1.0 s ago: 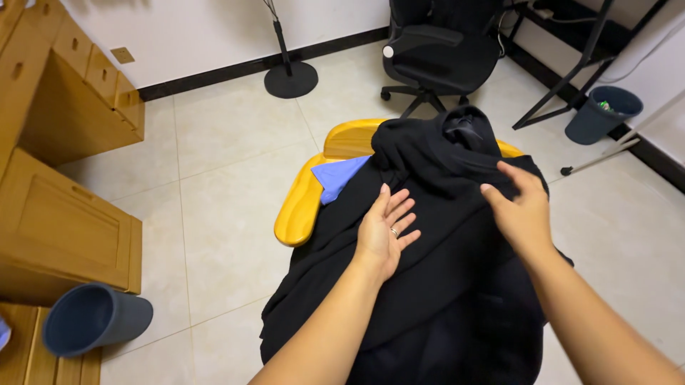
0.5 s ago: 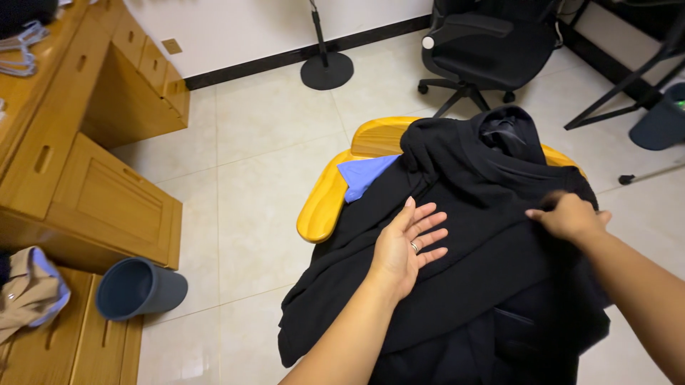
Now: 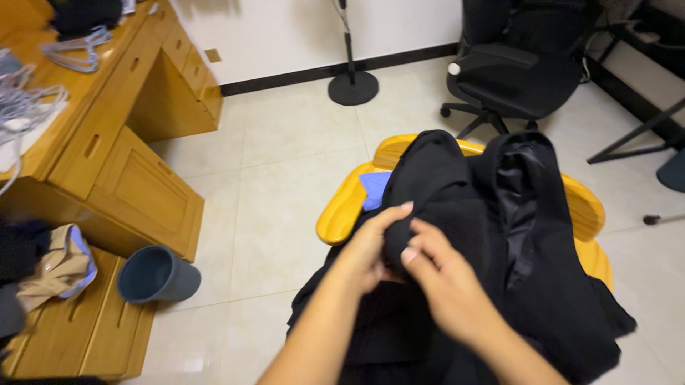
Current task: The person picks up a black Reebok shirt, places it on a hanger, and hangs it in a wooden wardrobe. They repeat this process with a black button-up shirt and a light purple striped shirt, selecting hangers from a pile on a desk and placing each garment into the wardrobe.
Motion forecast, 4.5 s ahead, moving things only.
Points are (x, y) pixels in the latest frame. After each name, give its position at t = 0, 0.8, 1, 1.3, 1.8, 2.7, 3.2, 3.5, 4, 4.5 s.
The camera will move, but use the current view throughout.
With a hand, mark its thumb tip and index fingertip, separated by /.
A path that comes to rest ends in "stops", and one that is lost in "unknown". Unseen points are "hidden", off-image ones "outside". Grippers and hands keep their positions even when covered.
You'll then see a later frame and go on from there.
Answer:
black long-sleeved shirt: (423, 241) (209, 340) (152, 348) (120, 355) (122, 219) (131, 21) outside (161, 0) (125, 22) (92, 22)
left hand: (404, 213)/(414, 231) (40, 374)/(66, 313) outside outside outside outside outside outside outside outside
right hand: (411, 258)/(409, 256) (194, 368)/(189, 329) (91, 376)/(88, 348) (78, 342)/(68, 305) (197, 139)/(193, 138) outside outside outside outside (131, 55)/(142, 59)

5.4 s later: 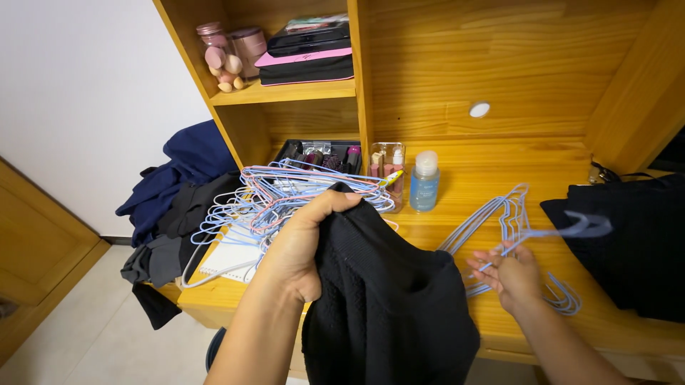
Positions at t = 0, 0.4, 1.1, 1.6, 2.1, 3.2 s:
black long-sleeved shirt: (387, 305) (387, 310) (397, 304) (404, 299) (422, 304) (475, 306)
light blue wire hanger: (519, 244) (504, 225) (532, 253) (558, 260) (560, 252) (555, 229)
right hand: (493, 253)/(504, 242) (496, 236)/(499, 224) (599, 233)/(569, 250) (599, 241)/(592, 251) (591, 236)/(600, 238) (582, 214)/(573, 217)

